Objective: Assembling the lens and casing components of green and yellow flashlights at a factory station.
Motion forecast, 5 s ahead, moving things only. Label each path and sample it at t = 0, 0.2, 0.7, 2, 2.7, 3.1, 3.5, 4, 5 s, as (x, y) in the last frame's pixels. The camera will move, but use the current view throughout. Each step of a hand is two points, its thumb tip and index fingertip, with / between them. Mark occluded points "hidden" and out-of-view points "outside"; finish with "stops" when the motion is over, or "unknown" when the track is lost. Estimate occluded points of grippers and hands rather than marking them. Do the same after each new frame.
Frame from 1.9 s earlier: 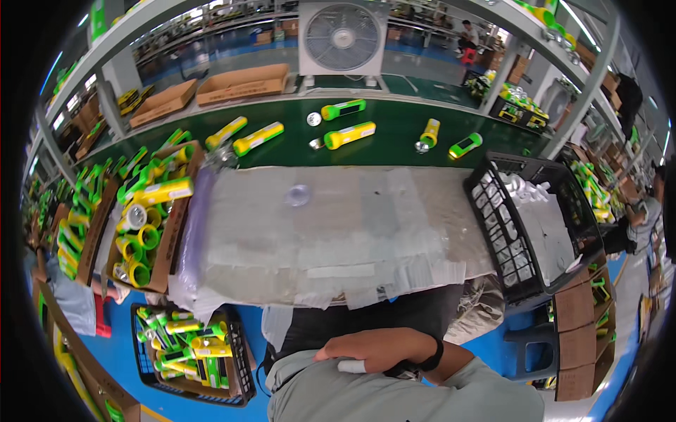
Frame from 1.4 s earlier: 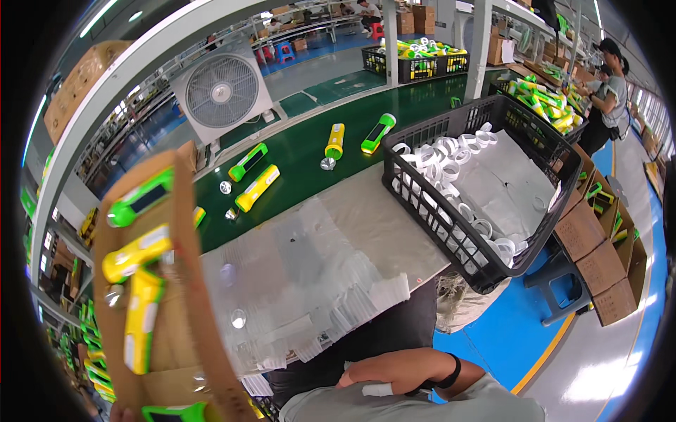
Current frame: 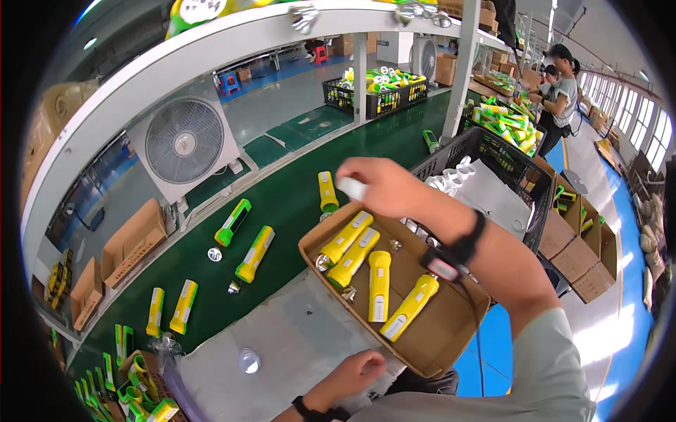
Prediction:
yellow and green flashlight: (327, 192) (323, 193) (274, 228) (326, 395) (300, 393) (320, 352) (316, 366) (323, 373) (301, 363)
clear round lens: hidden hidden hidden hidden hidden (354, 347) (343, 352) (323, 372) (287, 366)
left hand: (378, 369)/(376, 362) (375, 365)/(378, 359) (316, 331)/(297, 316) (358, 408)/(333, 391) (329, 404)/(300, 375) (345, 368)/(320, 335) (341, 386)/(313, 350) (349, 388)/(328, 355) (306, 380)/(291, 352)
right hand: (348, 190)/(345, 183) (320, 204)/(327, 197) (309, 229)/(286, 210) (284, 371)/(265, 352) (299, 330)/(250, 323) (362, 348)/(309, 359) (356, 361)/(308, 320) (330, 369)/(299, 332) (367, 293)/(338, 271)

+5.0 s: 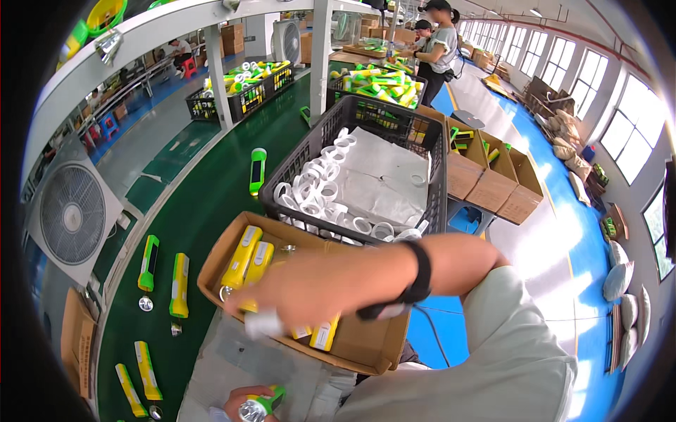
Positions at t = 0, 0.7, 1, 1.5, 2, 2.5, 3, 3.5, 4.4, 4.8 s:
yellow and green flashlight: (261, 405) (257, 407) (236, 417) (251, 413) (256, 402) (257, 398) (263, 411) (268, 389) (260, 374) (304, 391)
clear round lens: (252, 411) (252, 412) (236, 420) (251, 413) (256, 401) (258, 396) (265, 410) (267, 386) hidden hidden
white plastic bezel ring: hidden hidden (290, 386) (290, 373) (256, 358) (248, 390) (268, 381) (260, 374) (247, 398) (251, 404)
left hand: (276, 418)/(248, 395) (281, 417)/(239, 397) (266, 420)/(223, 405) (275, 412)/(234, 401) (284, 402)/(239, 387) (278, 397)/(242, 386) (291, 413)/(252, 397) (289, 391)/(251, 377) (280, 375)/(252, 362) (327, 398)/(312, 378)
right hand: (284, 315)/(246, 301) (376, 202)/(372, 199) (296, 368)/(278, 369) (309, 364)/(284, 370) (283, 365)/(248, 361) (287, 383)/(235, 421) (303, 382)/(252, 408) (292, 377)/(235, 382) (269, 387)/(244, 402) (300, 399)/(291, 405)

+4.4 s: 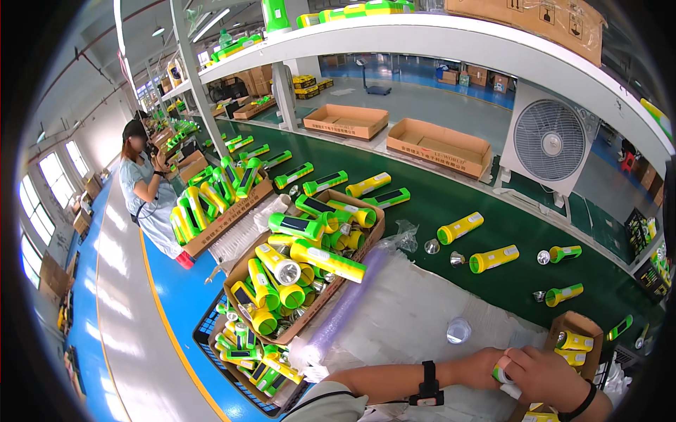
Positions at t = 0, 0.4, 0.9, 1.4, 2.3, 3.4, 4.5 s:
yellow and green flashlight: (503, 371) (494, 411) (511, 392) (494, 415) (511, 393) outside (501, 415)
white plastic bezel ring: (505, 369) (515, 378) (529, 390) (527, 390) (524, 389) outside (532, 417)
left hand: (502, 388)/(516, 366) outside/(506, 416) (511, 416)/(526, 399) outside/(513, 421) (507, 406)/(511, 385) outside outside/(516, 419)
right hand: (514, 387)/(507, 368) (504, 412)/(504, 406) (517, 404)/(534, 380) (520, 412)/(525, 403) (515, 401)/(532, 377) outside/(536, 405) outside/(540, 416)

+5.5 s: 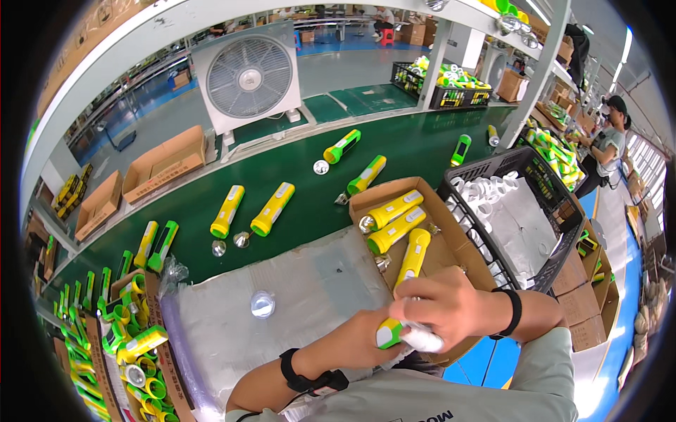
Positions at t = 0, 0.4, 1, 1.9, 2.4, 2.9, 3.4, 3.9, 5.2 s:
yellow and green flashlight: (389, 333) (407, 312) (334, 392) outside outside outside outside outside hidden
clear round lens: hidden (434, 306) (338, 387) outside outside outside outside hidden hidden
white plastic bezel ring: (407, 325) (424, 311) (337, 388) outside outside outside outside hidden hidden
left hand: (406, 351)/(412, 319) (400, 340)/(407, 303) (357, 405)/(309, 369) outside outside outside outside outside (259, 414)/(253, 411)
right hand: (401, 331)/(399, 319) (407, 343)/(395, 307) (376, 415)/(282, 390) (437, 161)/(424, 140) (417, 179)/(401, 152) (387, 227)/(364, 200) (378, 261)/(352, 232) (365, 269)/(336, 244) (382, 289)/(368, 271)

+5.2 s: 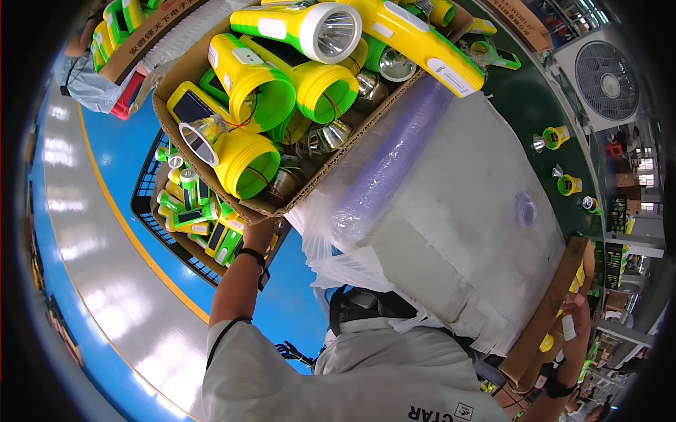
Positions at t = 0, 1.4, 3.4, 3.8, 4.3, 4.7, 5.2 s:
yellow and green flashlight: (583, 239) (583, 239) (583, 239) (583, 239) (597, 212) (584, 259) hidden
left hand: (269, 219)/(266, 210) (300, 254)/(297, 239) (241, 264)/(240, 250) (443, 244)/(439, 250) (479, 254)/(474, 249) (473, 250)/(476, 217) (478, 219)/(467, 185)
right hand: (566, 315)/(570, 295) (549, 338)/(551, 330) (600, 288)/(602, 274) (589, 238)/(586, 233) (590, 230)/(595, 209) (567, 278)/(569, 257) (602, 203)/(605, 193)

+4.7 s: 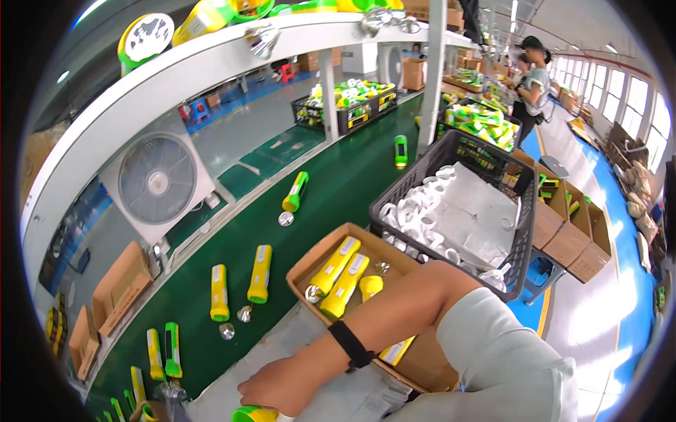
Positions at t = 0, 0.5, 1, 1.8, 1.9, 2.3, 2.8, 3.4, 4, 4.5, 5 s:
yellow and green flashlight: (256, 415) hidden hidden hidden hidden outside outside outside outside outside outside
green and yellow solar flashlight: (296, 191) (296, 191) (292, 245) (229, 290) (242, 312) (439, 361) (448, 346) stops
yellow and green flashlight: (260, 274) (260, 274) (260, 274) (223, 267) (230, 288) (433, 321) (435, 336) stops
yellow and green flashlight: (219, 292) (219, 292) (219, 292) (219, 292) (219, 292) (219, 292) (219, 292) (216, 290) (201, 346) (220, 342) (423, 311)
green and yellow solar flashlight: (172, 350) (172, 350) (172, 350) (172, 350) (172, 350) (172, 350) (172, 350) (172, 350) (181, 350) (194, 347) (389, 324)
right hand: outside/(265, 412) (267, 207)/(259, 201) (298, 231)/(286, 237) (245, 280)/(208, 281) (267, 293)/(220, 293) (447, 353)/(405, 357) (338, 320)/(302, 320) (214, 287)/(202, 289) (202, 349)/(179, 357) (225, 343)/(186, 344) (416, 313)/(381, 318)

